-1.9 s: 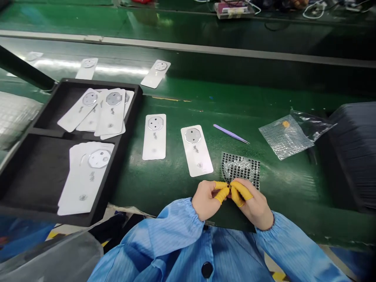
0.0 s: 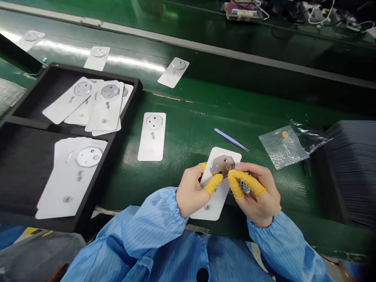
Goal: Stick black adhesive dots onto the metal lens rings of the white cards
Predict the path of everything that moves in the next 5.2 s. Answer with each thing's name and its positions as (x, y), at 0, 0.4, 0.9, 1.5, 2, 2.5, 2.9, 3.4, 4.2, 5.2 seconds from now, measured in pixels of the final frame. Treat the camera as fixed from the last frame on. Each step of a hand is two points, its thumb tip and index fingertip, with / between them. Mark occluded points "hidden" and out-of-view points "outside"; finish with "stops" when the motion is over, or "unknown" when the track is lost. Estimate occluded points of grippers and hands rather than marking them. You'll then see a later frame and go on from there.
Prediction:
white card with metal lens ring: (215, 184) (224, 184) (214, 190) (222, 187) (215, 196) (215, 196) (216, 198) (217, 205) (216, 195) (200, 219)
left hand: (226, 178)/(222, 176) (226, 190)/(224, 194) (219, 188)/(214, 195) (225, 182)/(223, 185) (222, 181)/(213, 199) (222, 182)/(208, 198) (226, 177)/(217, 191) (226, 178)/(216, 193) (228, 183)/(219, 189) (225, 168)/(238, 182)
right hand: (233, 176)/(235, 172) (231, 187)/(231, 178) (224, 193)/(217, 180) (241, 176)/(251, 157) (233, 182)/(241, 167) (234, 181)/(242, 168) (234, 177)/(238, 162) (232, 177)/(236, 162) (232, 177)/(239, 162) (251, 181)/(252, 173)

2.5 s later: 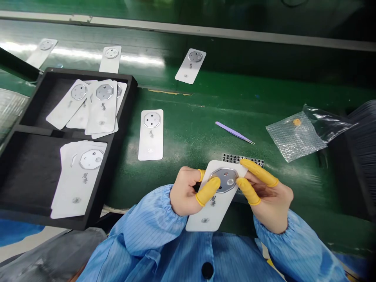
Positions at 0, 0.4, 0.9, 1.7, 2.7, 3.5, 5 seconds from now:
white card with metal lens ring: (215, 197) (217, 198) (218, 206) (218, 194) (199, 223) (227, 227) (195, 152)
purple tweezers: (234, 132) (234, 132) (234, 132) (234, 132) (234, 132) (234, 132) (219, 158)
left hand: (222, 182)/(208, 199) (226, 176)/(219, 190) (226, 178)/(217, 192) (230, 182)/(220, 187) (224, 167)/(240, 182) (237, 186)/(231, 190) (185, 153)/(185, 161)
right hand: (237, 179)/(245, 165) (237, 174)/(241, 158) (234, 175)/(238, 158) (234, 174)/(242, 158) (254, 180)/(255, 171) (253, 173)/(251, 164) (221, 164)/(214, 151)

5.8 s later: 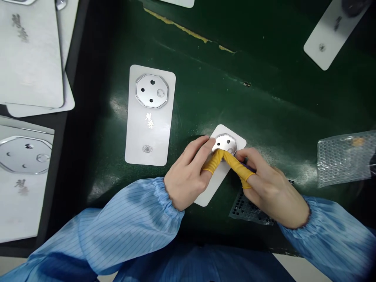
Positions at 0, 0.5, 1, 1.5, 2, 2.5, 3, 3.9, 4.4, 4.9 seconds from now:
white card with metal lens ring: (217, 166) (215, 170) (215, 169) (216, 168) (218, 168) (215, 170) (216, 155) hidden hidden hidden
purple tweezers: (242, 164) (261, 174) (249, 165) (247, 165) (247, 163) (251, 161) (295, 140) hidden hidden hidden
left hand: (202, 161)/(219, 153) (206, 163)/(213, 161) (204, 164)/(200, 176) (206, 166)/(211, 168) (201, 169)/(216, 143) (202, 166)/(214, 165) (207, 166)/(211, 140) unknown
right hand: (251, 175)/(245, 184) (251, 170)/(238, 161) (250, 171)/(234, 157) (250, 169)/(231, 157) (250, 169)/(231, 158) (256, 167)/(231, 162) (287, 147)/(274, 133) unknown

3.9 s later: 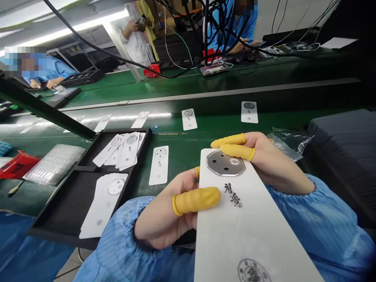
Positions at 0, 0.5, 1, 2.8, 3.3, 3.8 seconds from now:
white card with metal lens ring: (241, 215) (214, 193) (207, 198) (178, 192) (160, 207) (158, 227)
white card with metal lens ring: (249, 112) (249, 112) (249, 112) (271, 110) (270, 108) (275, 106)
left hand: (220, 196)/(233, 178) (225, 177)/(227, 163) (218, 177)/(217, 171) (178, 165)/(185, 166) (170, 166)/(174, 170) (171, 171)/(170, 175)
right hand: (218, 150)/(212, 146) (228, 139)/(223, 130) (219, 154)/(214, 142) (257, 114)/(262, 111) (252, 118)/(257, 115) (254, 120)/(257, 115)

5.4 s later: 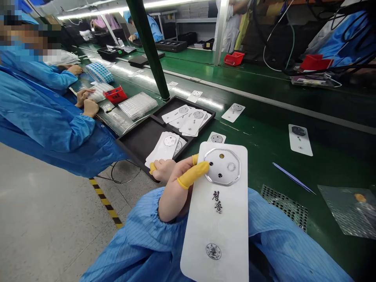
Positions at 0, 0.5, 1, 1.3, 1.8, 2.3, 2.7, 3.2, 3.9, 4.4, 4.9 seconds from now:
white card with metal lens ring: (217, 210) (280, 233) (341, 268) (371, 277) (336, 235) (260, 196) (239, 185) (239, 183) (244, 181) stops
purple tweezers: (293, 178) (293, 178) (293, 178) (293, 178) (293, 178) (293, 178) (287, 172) (261, 180) (262, 183) (264, 181) (267, 178)
left hand: (214, 166)/(213, 167) (287, 170)/(289, 170) unknown

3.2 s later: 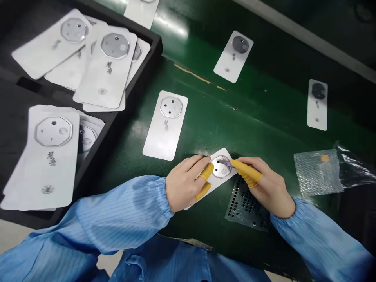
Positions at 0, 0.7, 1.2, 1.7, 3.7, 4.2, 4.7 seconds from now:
white card with metal lens ring: (209, 177) (214, 172) (213, 173) (214, 173) (233, 239) (167, 172) (160, 137)
white card with metal lens ring: (318, 104) (318, 104) (318, 104) (318, 104) (241, 135) (218, 149) (233, 148)
white card with metal lens ring: (233, 56) (233, 56) (233, 56) (233, 56) (233, 56) (233, 56) (282, 77)
purple tweezers: (236, 165) (237, 168) (240, 167) (244, 167) (275, 144) stops
left hand: (209, 181)/(208, 172) (208, 181)/(212, 167) (205, 184)/(209, 177) (208, 182)/(211, 170) (269, 247)/(242, 170) (182, 161)/(164, 122) (170, 122)/(153, 99)
right hand: (243, 174)/(232, 164) (242, 175)/(226, 162) (234, 175)/(227, 183) (248, 172)/(241, 159) (223, 134)/(218, 122) (218, 142)/(208, 133) (266, 95)/(278, 81)

